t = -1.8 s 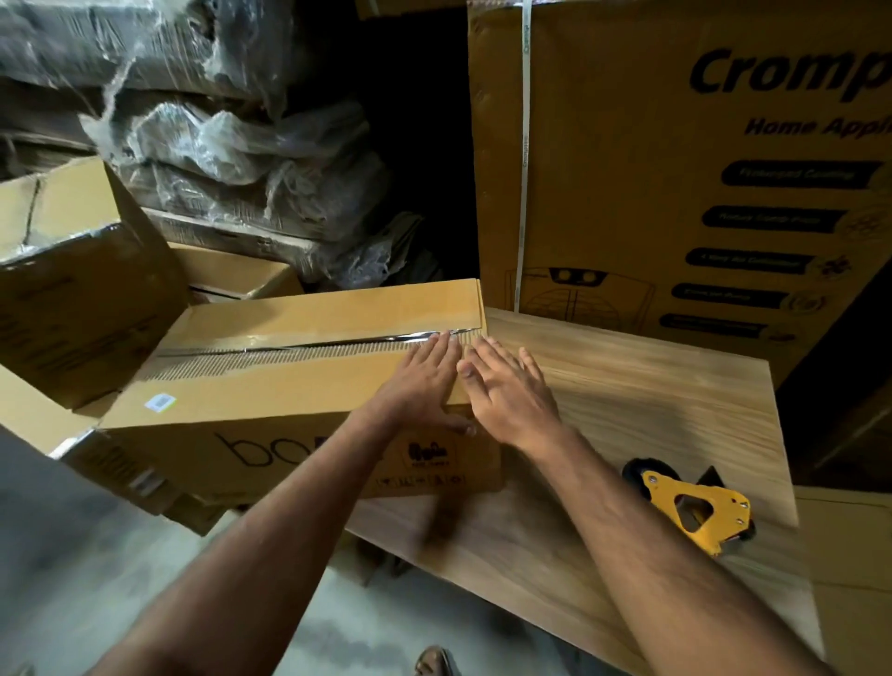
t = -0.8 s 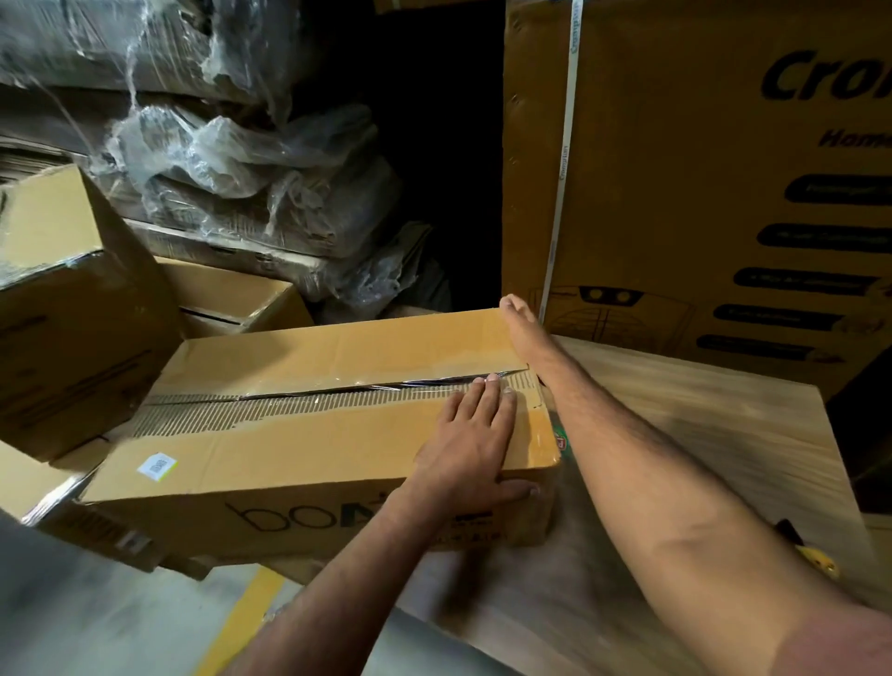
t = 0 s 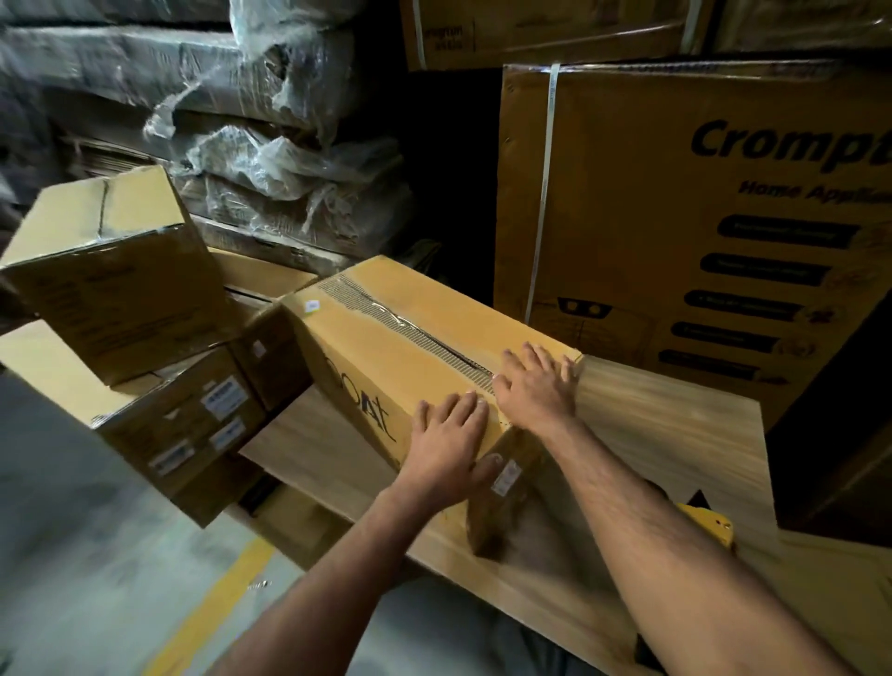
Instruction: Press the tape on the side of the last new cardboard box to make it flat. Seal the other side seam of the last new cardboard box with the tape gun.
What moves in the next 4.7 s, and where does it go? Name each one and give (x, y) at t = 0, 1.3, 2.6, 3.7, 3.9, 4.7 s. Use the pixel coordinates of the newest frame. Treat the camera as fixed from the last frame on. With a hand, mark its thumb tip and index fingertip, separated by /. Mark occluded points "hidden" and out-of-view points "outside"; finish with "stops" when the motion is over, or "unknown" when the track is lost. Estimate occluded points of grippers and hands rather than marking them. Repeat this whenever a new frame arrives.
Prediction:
long boAt cardboard box: (425, 379) (422, 388) (402, 369) (375, 369) stops
yellow and black tape gun: (708, 525) (708, 525) (708, 525) (677, 381) (647, 347) (611, 278)
left hand: (504, 454)/(487, 394) (387, 485)/(376, 414) (319, 435)/(318, 371) (691, 394)/(658, 289) (704, 322)/(659, 241) (539, 249)/(562, 274)
right hand: (498, 372)/(506, 350) (424, 420)/(444, 388) (425, 436)/(448, 379) (671, 439)/(669, 448) (639, 405)/(642, 407) (586, 306)/(584, 313)

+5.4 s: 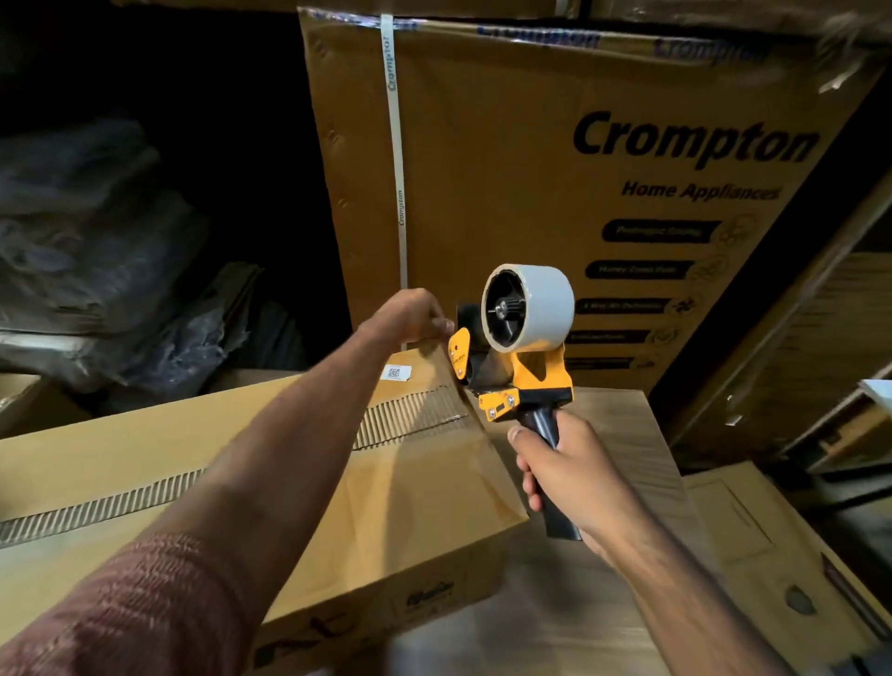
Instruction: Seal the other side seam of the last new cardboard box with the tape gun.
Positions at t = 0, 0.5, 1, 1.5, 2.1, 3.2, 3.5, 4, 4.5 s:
long boAt cardboard box: (272, 523) (281, 526) (269, 522) (220, 531) (191, 557) (229, 558) (222, 555) (232, 549) (282, 558)
yellow and black tape gun: (521, 369) (502, 377) (503, 378) (593, 513) (697, 668) (695, 670) (650, 623) (654, 637) (734, 650)
left hand: (445, 324)/(439, 336) (439, 339)/(427, 351) (434, 340)/(427, 357) (453, 361)/(434, 370) (469, 400)/(450, 368) (494, 484)/(490, 423) (493, 523)/(490, 424) (506, 527)/(485, 417) (577, 670)/(574, 620)
right hand: (512, 429)/(519, 442) (499, 437)/(506, 450) (497, 433)/(507, 446) (559, 556)/(572, 573) (600, 652)/(620, 672) (619, 654)/(631, 663) (586, 626)/(598, 640) (554, 623)/(569, 648) outside/(654, 671)

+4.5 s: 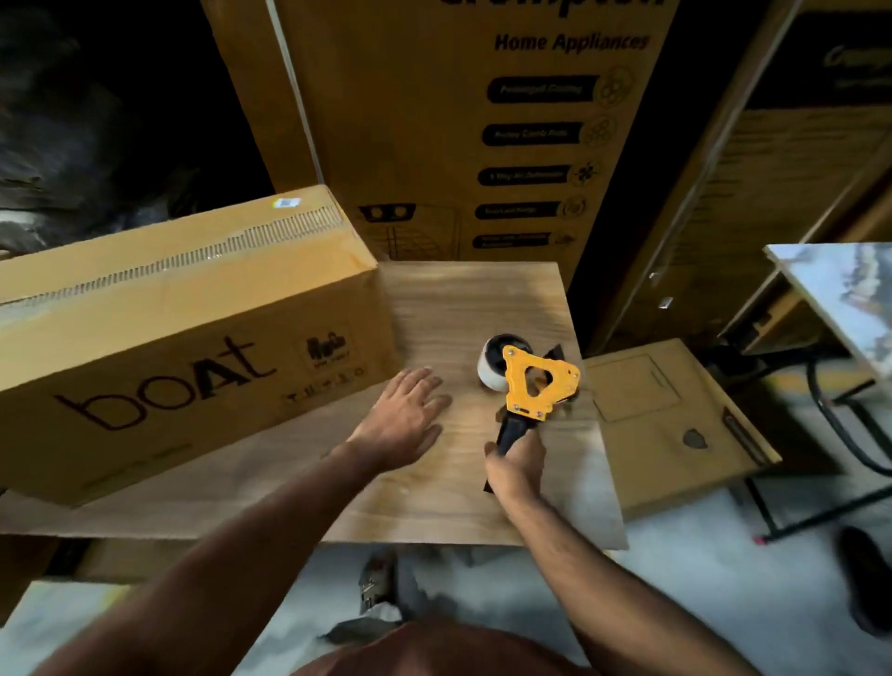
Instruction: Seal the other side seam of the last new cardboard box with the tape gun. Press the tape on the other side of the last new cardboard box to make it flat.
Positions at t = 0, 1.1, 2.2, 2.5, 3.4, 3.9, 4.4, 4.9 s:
long boAt cardboard box: (188, 334) (147, 329) (185, 349) (177, 346) (179, 349) (178, 347) (179, 344) (187, 340)
left hand: (435, 429)/(440, 401) (389, 260)/(349, 218) (381, 293)/(380, 271) (379, 290)/(380, 270) (383, 309)/(376, 299) (389, 360)/(379, 281) (390, 357)/(360, 267) (393, 350)/(364, 267)
right hand: (483, 447)/(508, 440) (390, 266)/(383, 248) (384, 228)/(365, 256) (381, 206)/(391, 205) (415, 294)/(390, 294) (372, 310)/(375, 282) (395, 345)/(377, 311) (348, 205)/(369, 203)

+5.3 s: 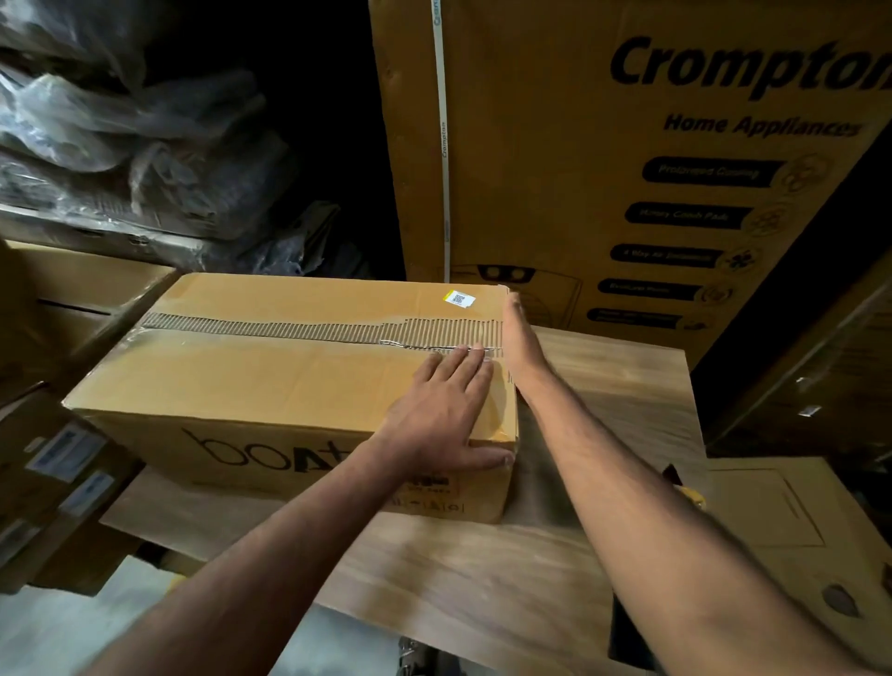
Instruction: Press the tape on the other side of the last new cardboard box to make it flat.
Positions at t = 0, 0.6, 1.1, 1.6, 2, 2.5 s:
long boAt cardboard box: (300, 390) (312, 409) (376, 445) (316, 436) (304, 451) (308, 458)
yellow and black tape gun: (683, 496) (683, 496) (683, 496) (683, 496) (683, 496) (643, 508)
left hand: (513, 449)/(491, 352) (517, 451)/(483, 369) (442, 596)/(460, 496) (232, 586)/(231, 504) (306, 640)/(312, 542) (507, 654)/(516, 609)
right hand: (510, 291)/(493, 302) (514, 448)/(518, 407) (492, 468)/(484, 429) (316, 619)/(339, 532) (360, 613)/(394, 524) (630, 597)/(640, 596)

